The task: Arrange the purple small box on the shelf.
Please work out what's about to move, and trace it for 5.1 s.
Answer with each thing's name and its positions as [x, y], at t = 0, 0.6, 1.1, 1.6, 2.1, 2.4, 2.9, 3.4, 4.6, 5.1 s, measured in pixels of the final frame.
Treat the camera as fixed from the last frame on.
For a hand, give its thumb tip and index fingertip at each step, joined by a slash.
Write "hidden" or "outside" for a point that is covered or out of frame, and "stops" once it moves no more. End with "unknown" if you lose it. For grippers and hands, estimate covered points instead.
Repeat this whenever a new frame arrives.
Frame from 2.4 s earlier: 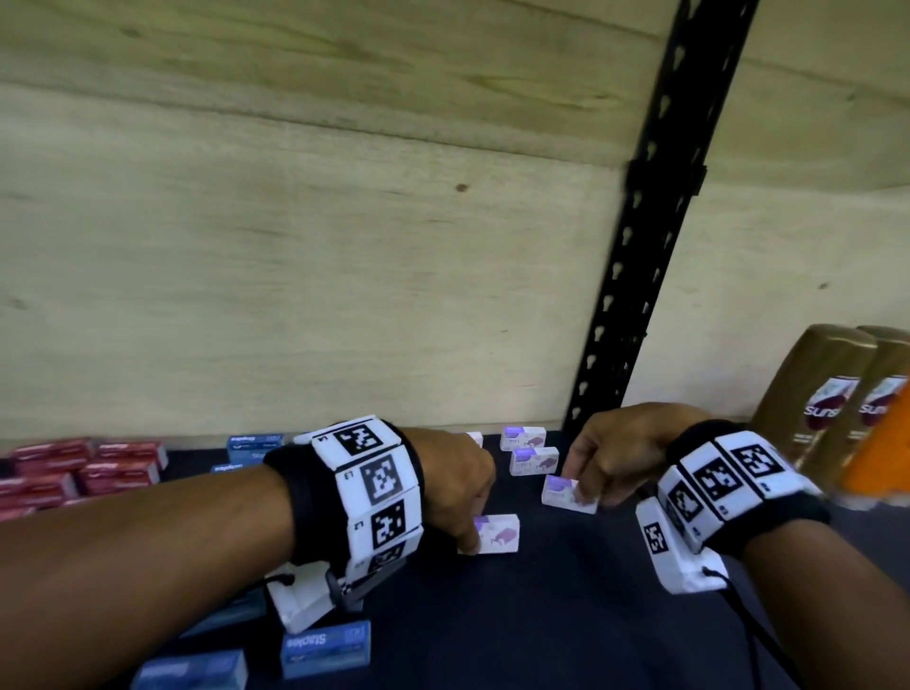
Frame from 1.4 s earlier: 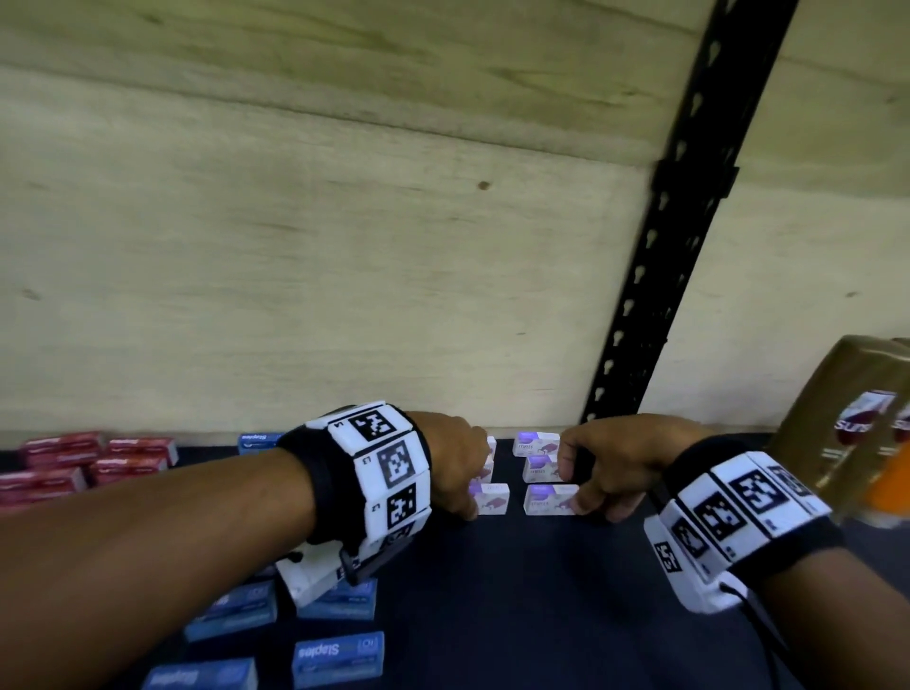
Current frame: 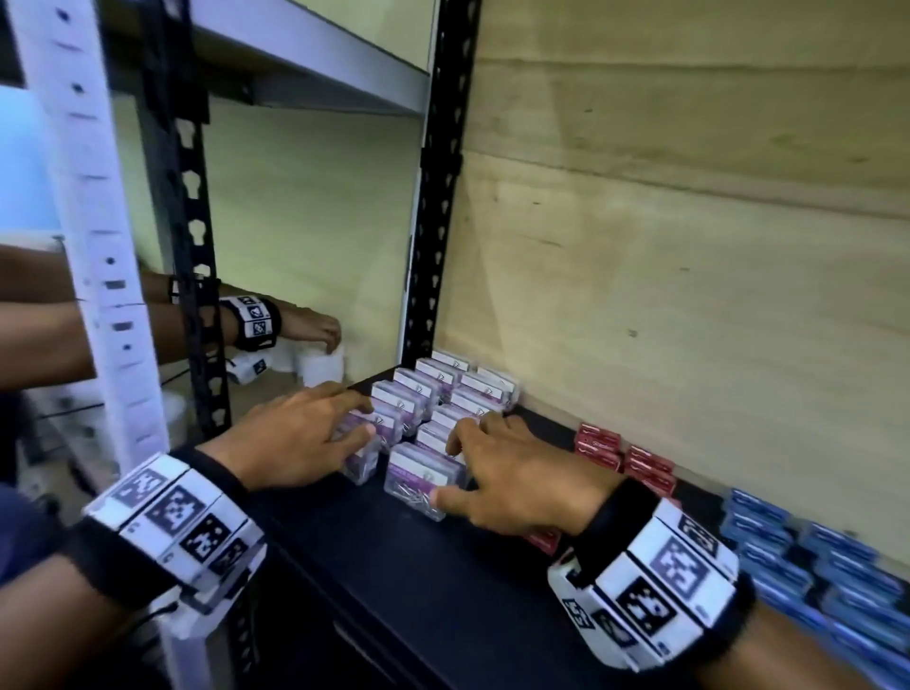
clear plastic paper clip box: [357, 452] [364, 464] [373, 482] [363, 481] stops
clear plastic paper clip box: [418, 481] [420, 499] [425, 517] stops
clear plastic paper clip box: [378, 418] [378, 418] [378, 418] [373, 424] [383, 431] [393, 449] [392, 458] [383, 465] stops
clear plastic paper clip box: [438, 442] [438, 442] [438, 442] [440, 455] [444, 458] [447, 468] [451, 487] [444, 490] [442, 502] [442, 502]
clear plastic paper clip box: [417, 384] [417, 384] [417, 384] [417, 384] [417, 384] [417, 384] [417, 384] [417, 384] [404, 423] [407, 435]
clear plastic paper clip box: [473, 403] [473, 403] [473, 403] [473, 403] [473, 403] [473, 403] [473, 403] [473, 403] [456, 447] [460, 461]
left hand: [385, 428]/[379, 411] [383, 441]/[378, 434] [397, 458]/[388, 452] [388, 405]/[395, 396] [391, 409]/[397, 410] [403, 423]/[409, 424] [406, 440]/[408, 447] [412, 442]/[408, 446] [412, 401]/[414, 402] [415, 420]/[417, 422]
right hand: [434, 499]/[454, 448] [427, 506]/[437, 478] [434, 530]/[445, 494] [432, 447]/[442, 433] [452, 457]/[444, 437] [452, 468]/[446, 450] [455, 491]/[448, 472] [451, 492]/[443, 473] [469, 444]/[462, 430] [466, 465]/[463, 449]

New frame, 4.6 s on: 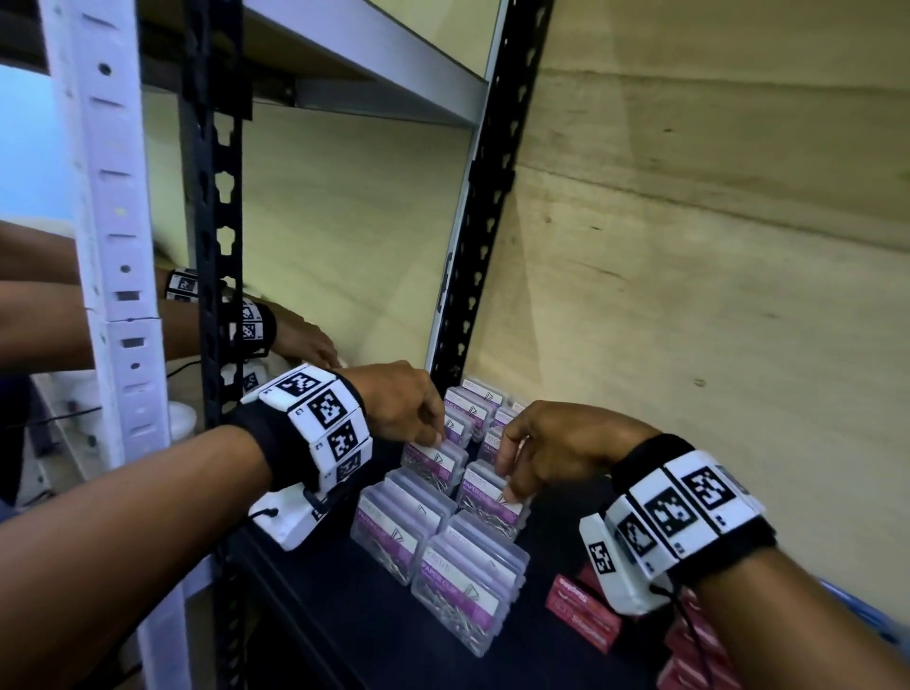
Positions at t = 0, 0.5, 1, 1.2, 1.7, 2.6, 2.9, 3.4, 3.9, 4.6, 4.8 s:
clear plastic paper clip box: [432, 464] [437, 480] stops
clear plastic paper clip box: [492, 499] [498, 520] stops
clear plastic paper clip box: [469, 426] [469, 426] [469, 426] [456, 430] [446, 427] [453, 467] stops
clear plastic paper clip box: hidden [500, 452] [500, 452] [508, 459] [508, 460] [512, 500] stops
clear plastic paper clip box: hidden hidden hidden hidden [475, 416] [475, 416] [475, 416] [475, 416] [468, 415] [465, 446] [462, 452]
clear plastic paper clip box: hidden hidden hidden hidden hidden [511, 428] [511, 428] [511, 428] [519, 433] [521, 472] [522, 480]
left hand: [445, 442]/[445, 441] [449, 467]/[450, 468] [454, 472]/[447, 479] [460, 430]/[456, 430] [463, 405]/[456, 409] [471, 454]/[464, 455] [472, 461]/[460, 461] [482, 421]/[465, 421] [482, 396]/[474, 396] [484, 426]/[476, 427] [479, 437]/[474, 440]
right hand: [508, 500]/[500, 482] [508, 529]/[503, 507] [508, 524]/[502, 513] [511, 466]/[507, 458] [507, 445]/[512, 438] [512, 500]/[512, 484] [514, 510]/[512, 493] [520, 456]/[523, 452] [525, 431]/[523, 414] [532, 470]/[527, 454] [533, 483]/[528, 467]

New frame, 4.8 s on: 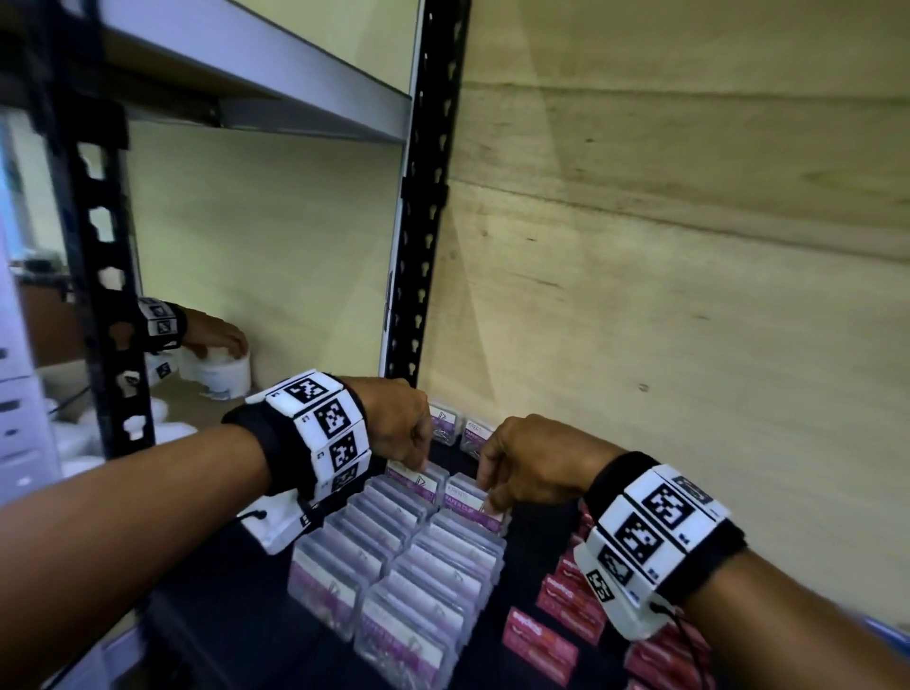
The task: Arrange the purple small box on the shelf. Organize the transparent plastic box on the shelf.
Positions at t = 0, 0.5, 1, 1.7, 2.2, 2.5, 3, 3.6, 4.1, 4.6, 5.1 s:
clear plastic paper clip box: [442, 424] [442, 424] [442, 424] [439, 424] [438, 453] [435, 470] [434, 482] stops
clear plastic paper clip box: [476, 438] [476, 438] [476, 438] [485, 440] [488, 470] [489, 489] [491, 506] stops
red staples box: [540, 644] [540, 644] [540, 644] [540, 644] [540, 644] [540, 644] [540, 644] [540, 644] [536, 638] [541, 653] outside
left hand: [428, 464]/[423, 467] [426, 478]/[419, 482] [443, 432]/[431, 434] [448, 411]/[451, 404] [449, 435]/[455, 436] [449, 454]/[452, 456] [446, 473]/[449, 474] [460, 483]/[455, 470] [554, 654]/[557, 614] [542, 675]/[567, 642] outside
right hand: [485, 508]/[479, 491] [485, 522]/[480, 508] [489, 464]/[491, 461] [496, 443]/[493, 425] [499, 474]/[496, 456] [499, 495]/[496, 478] [503, 513]/[495, 498] [525, 524]/[516, 504] outside/[670, 672] outside outside

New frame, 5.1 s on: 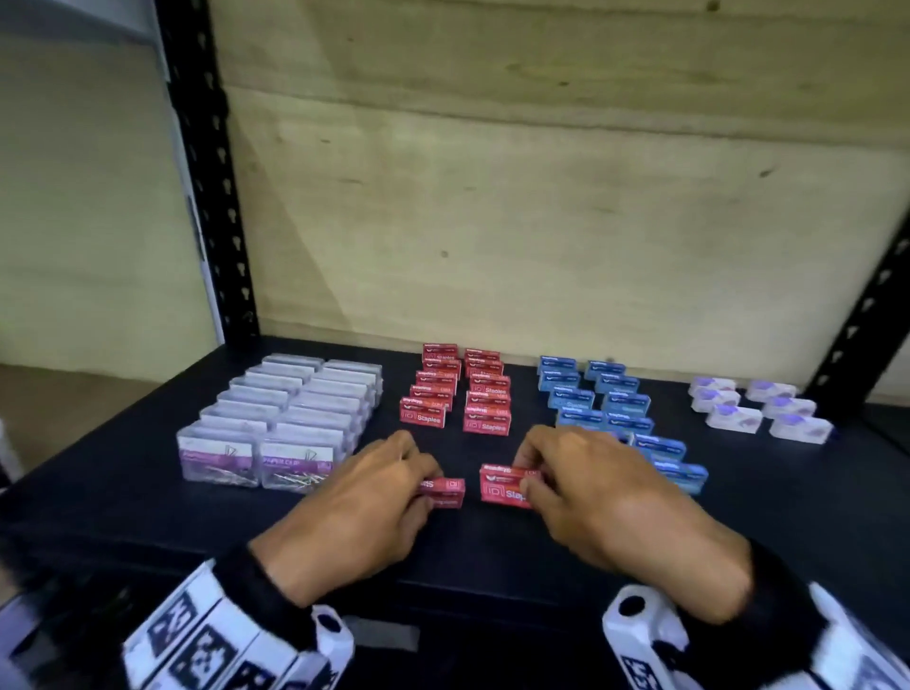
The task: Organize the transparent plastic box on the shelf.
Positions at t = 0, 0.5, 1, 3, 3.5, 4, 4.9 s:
red staples box: [508, 487] [492, 505] [491, 502] [490, 512] [490, 512] [489, 507] [483, 495]
red staples box: [422, 413] [422, 413] [422, 413] hidden [424, 474] [419, 478] [435, 467]
red staples box: [486, 421] [486, 421] [486, 421] hidden [508, 486] [503, 487] [485, 474]
left hand: [445, 483]/[458, 460] [420, 503]/[436, 480] [416, 505]/[435, 482] unknown
right hand: [517, 468]/[510, 466] [498, 513]/[487, 501] [498, 508]/[489, 493] unknown

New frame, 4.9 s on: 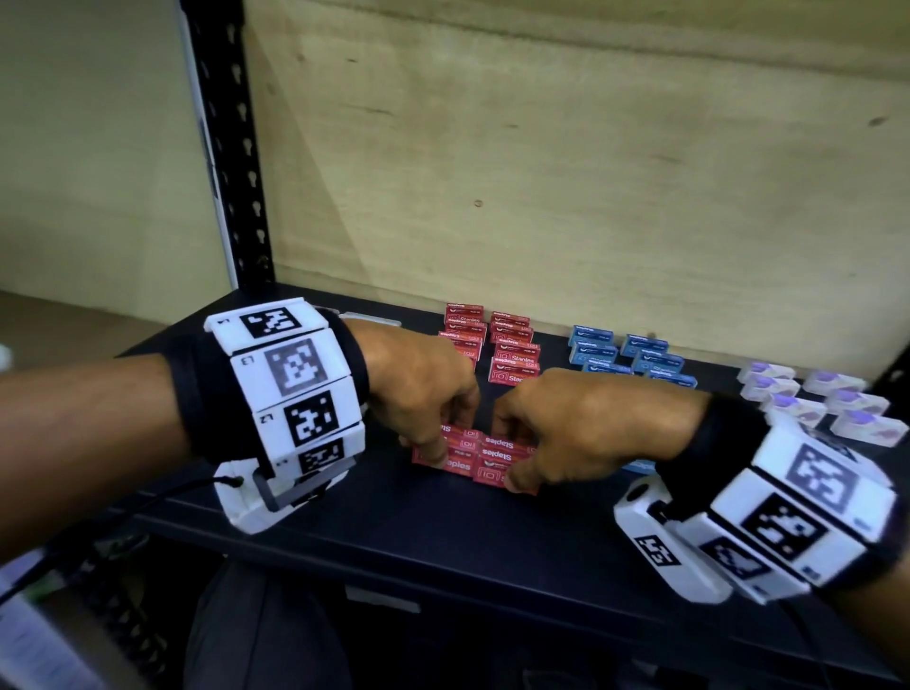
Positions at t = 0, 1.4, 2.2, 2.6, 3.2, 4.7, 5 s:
red staples box: hidden hidden [434, 420] [430, 425] [452, 428] stops
red staples box: [513, 371] hidden [533, 440] [531, 446] [514, 439] stops
red staples box: [461, 345] [461, 345] [461, 345] [461, 345] [461, 345] [448, 393] [436, 415]
red staples box: [516, 351] [516, 351] [516, 351] [516, 351] [516, 351] [521, 392] [529, 424]

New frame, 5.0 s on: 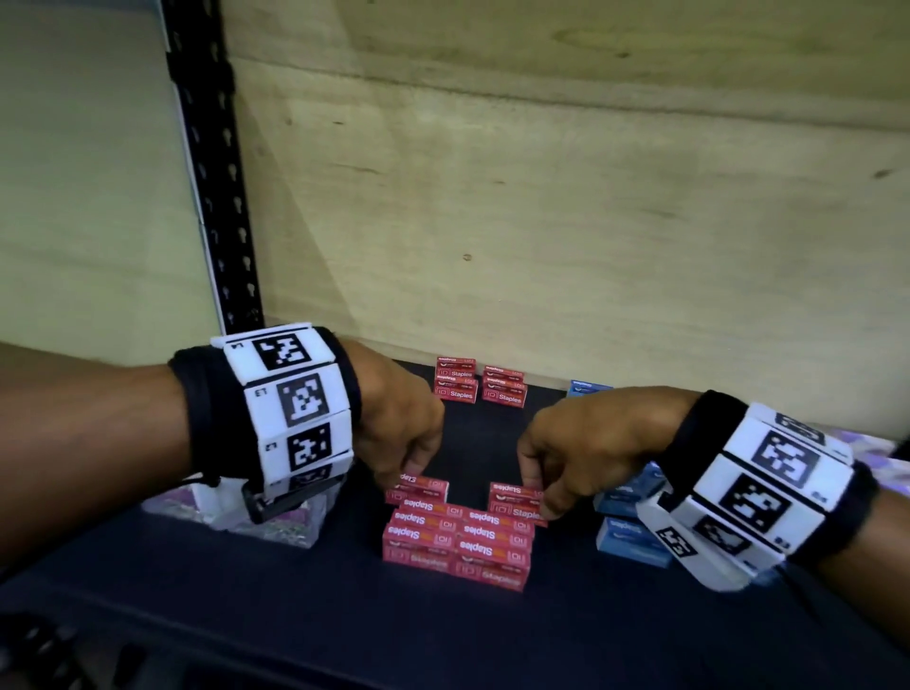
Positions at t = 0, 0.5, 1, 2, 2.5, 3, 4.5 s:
red staples box: [417, 491] [418, 497] [435, 497] stops
red staples box: [518, 502] [523, 519] [501, 510] stops
red staples box: [455, 390] [455, 390] [455, 390] [455, 390] [455, 390] [456, 392] [439, 485]
red staples box: [503, 394] [503, 394] [503, 394] [503, 394] [503, 394] [506, 397] [504, 498]
left hand: [398, 476]/[417, 473] [391, 492]/[428, 490] [414, 497]/[450, 496] [387, 477]/[442, 480] [437, 372]/[444, 362] [428, 380]/[432, 375] [413, 491]/[437, 490]
right hand: [539, 516]/[532, 499] [556, 542]/[522, 518] [532, 536]/[495, 517] [544, 527]/[500, 499] [529, 386]/[524, 374] [527, 403]/[530, 391] [539, 522]/[503, 507]

